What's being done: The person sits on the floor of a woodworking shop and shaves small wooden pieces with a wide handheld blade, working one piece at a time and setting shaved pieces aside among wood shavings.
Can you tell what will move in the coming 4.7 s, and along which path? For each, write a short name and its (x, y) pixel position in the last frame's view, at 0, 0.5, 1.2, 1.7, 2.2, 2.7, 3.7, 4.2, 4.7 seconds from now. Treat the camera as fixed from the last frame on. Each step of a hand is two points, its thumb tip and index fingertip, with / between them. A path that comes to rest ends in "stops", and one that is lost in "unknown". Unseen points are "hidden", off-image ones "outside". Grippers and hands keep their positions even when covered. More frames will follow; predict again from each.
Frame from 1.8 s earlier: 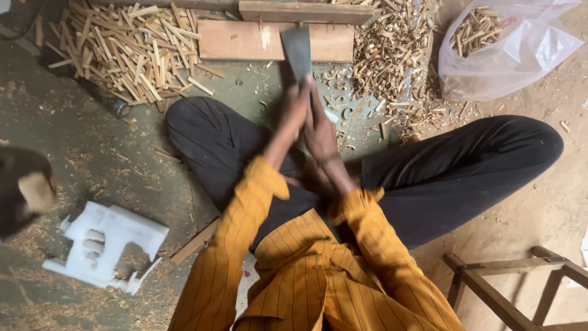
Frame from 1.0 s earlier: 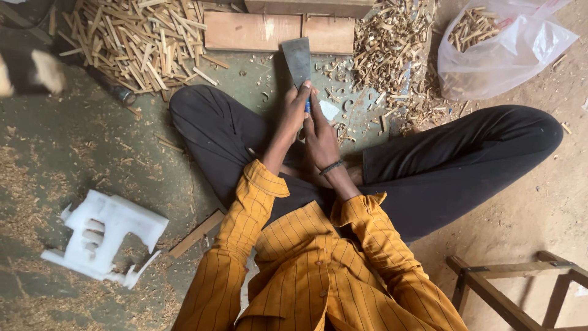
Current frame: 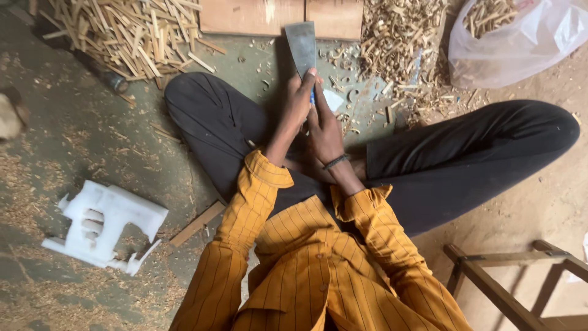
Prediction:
wide steel blade with blue-banded handle: (305, 63) (302, 40) (356, 65) (349, 62) (348, 64) (344, 65) (301, 50) (302, 62) (300, 41)
small wooden stick: (305, 10) (303, 9) (300, 7) (302, 20) (303, 14) (292, 4) (303, 3) (303, 3) hidden
left hand: (311, 73)/(319, 82) (310, 48)/(316, 62) (307, 8)/(302, 1) (293, 12)/(298, 10) (309, 10)/(300, 4) (297, 13)/(296, 2) (310, 63)/(311, 74) (309, 72)/(314, 82) (310, 49)/(309, 61)
right hand: (311, 108)/(321, 79) (307, 87)/(319, 63) (351, 109)/(357, 85) (344, 108)/(351, 86) (344, 107)/(351, 84) (341, 108)/(346, 85) (308, 92)/(316, 65) (310, 105)/(316, 79) (303, 82)/(314, 55)

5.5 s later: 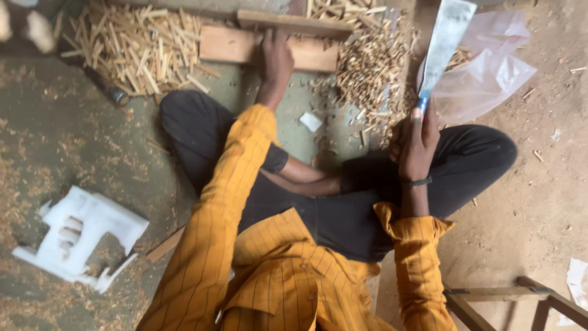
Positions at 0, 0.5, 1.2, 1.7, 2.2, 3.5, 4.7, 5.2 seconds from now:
wide steel blade with blue-banded handle: (435, 66) (430, 81) (420, 86) (387, 80) (290, 97) (294, 78) (285, 65) (344, 92)
small wooden stick: hidden hidden (294, 19) (284, 46) (288, 46) hidden hidden (287, 45)
left hand: (289, 42)/(281, 31) (252, 4)/outside (293, 31)/(291, 22) (286, 41)/(283, 37) (292, 101)/(302, 109) (303, 81)/(300, 98) (294, 63)/(297, 79) (285, 49)/(281, 43)
right hand: (415, 112)/(425, 88) (414, 121)/(420, 100) (406, 125)/(409, 105) (363, 125)/(367, 115) (297, 127)/(301, 122) (297, 108)/(288, 107) (277, 95)/(292, 81) (339, 119)/(323, 120)

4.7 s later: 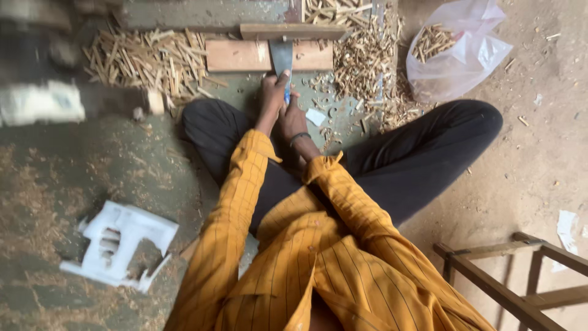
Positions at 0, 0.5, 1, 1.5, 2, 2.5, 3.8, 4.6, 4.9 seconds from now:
wide steel blade with blue-banded handle: (283, 66) (340, 86) (312, 90) (289, 90) (311, 73) (443, 47) (401, 66) (405, 60) (364, 67)
small wooden stick: hidden (282, 48) (284, 48) (286, 49) (286, 49) (253, 42) hidden hidden hidden
small wooden stick: hidden hidden hidden hidden hidden hidden outside (287, 48) (289, 46)
left hand: (291, 64)/(295, 78) (281, 52)/(278, 47) (288, 47)/(279, 47) (295, 92)/(302, 107) (288, 68)/(288, 81) (260, 41)/(256, 40) (289, 28)/(290, 10) (292, 53)/(290, 46) (291, 46)/(286, 45)
right hand: (279, 95)/(291, 81) (338, 111)/(323, 113) (312, 123)/(312, 125) (292, 116)/(299, 109) (313, 100)/(302, 107) (424, 83)/(410, 82) (393, 96)/(380, 94) (394, 92)/(386, 89) (357, 107)/(354, 100)

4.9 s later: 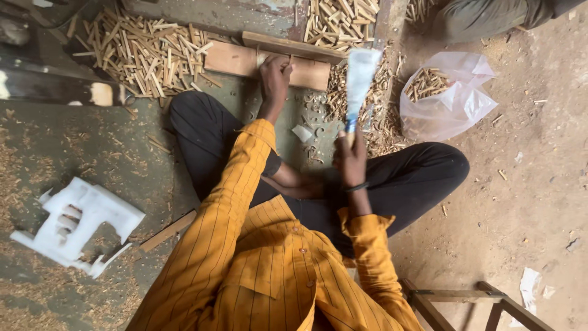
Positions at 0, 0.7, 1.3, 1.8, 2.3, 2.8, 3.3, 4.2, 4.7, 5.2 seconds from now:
wide steel blade with blue-banded handle: (356, 97) (285, 110) (285, 109) (289, 86) (286, 107) (287, 83) (291, 109) (290, 102) (324, 104) (325, 112)
left hand: (292, 63)/(287, 61) (289, 118)/(296, 128) (289, 119)/(294, 129) (297, 89)/(300, 103) (290, 113)/(295, 128) (296, 87)/(297, 104) (296, 112)/(301, 128) (297, 103)/(300, 120) (287, 79)/(289, 86) (295, 67)/(288, 64)
right hand: (342, 132)/(341, 125) (291, 141)/(295, 131) (289, 138)/(293, 127) (287, 110)/(289, 104) (287, 136)/(289, 133) (282, 106)/(289, 99) (291, 137)/(291, 135) (286, 126)/(295, 120) (321, 128)/(309, 137) (321, 138)/(312, 147)

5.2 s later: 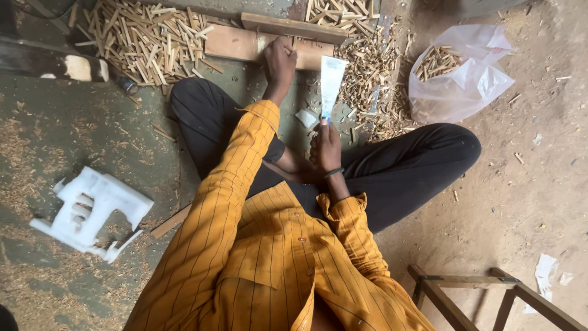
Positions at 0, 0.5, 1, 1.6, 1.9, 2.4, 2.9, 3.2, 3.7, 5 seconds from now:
wide steel blade with blue-banded handle: (329, 95) (299, 95) (295, 67) (364, 102) (354, 99) (345, 99) (340, 100) (344, 105) (340, 104) (335, 102)
small wooden stick: (292, 44) (294, 49) (295, 46) (296, 42) (287, 50) (235, 55) hidden hidden hidden hidden
small wooden stick: hidden hidden hidden hidden hidden hidden hidden hidden (296, 15) (294, 43)
left hand: (298, 49)/(290, 46) (291, 77)/(292, 95) (301, 70)/(303, 81) (300, 43)/(293, 32) (291, 50)/(288, 47) (231, 53)/(228, 44) (278, 26)/(277, 22) (341, 1)/outside (293, 24)/(292, 17) (297, 53)/(291, 38)
right hand: (325, 122)/(316, 131) (300, 122)/(297, 127) (291, 93)/(292, 97) (352, 128)/(340, 136) (345, 125)/(336, 133) (334, 125)/(330, 133) (328, 125)/(326, 136) (328, 127)/(326, 136) (324, 128)/(320, 137) (323, 129)/(323, 138)

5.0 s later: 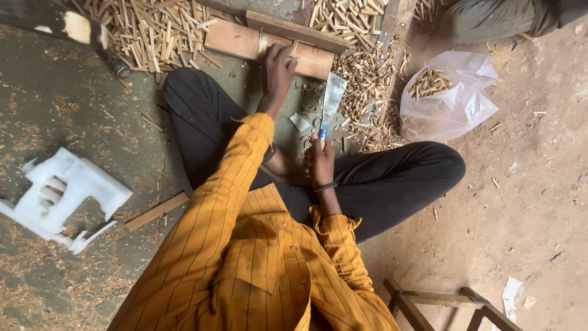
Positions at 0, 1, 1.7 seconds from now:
wide steel blade with blue-banded handle: (329, 110) (294, 97) (290, 74)
left hand: (296, 58)/(292, 43) (291, 97)/(297, 107) (298, 79)/(300, 94)
right hand: (315, 136)/(314, 144) (295, 126)/(290, 131) (281, 98)/(290, 94)

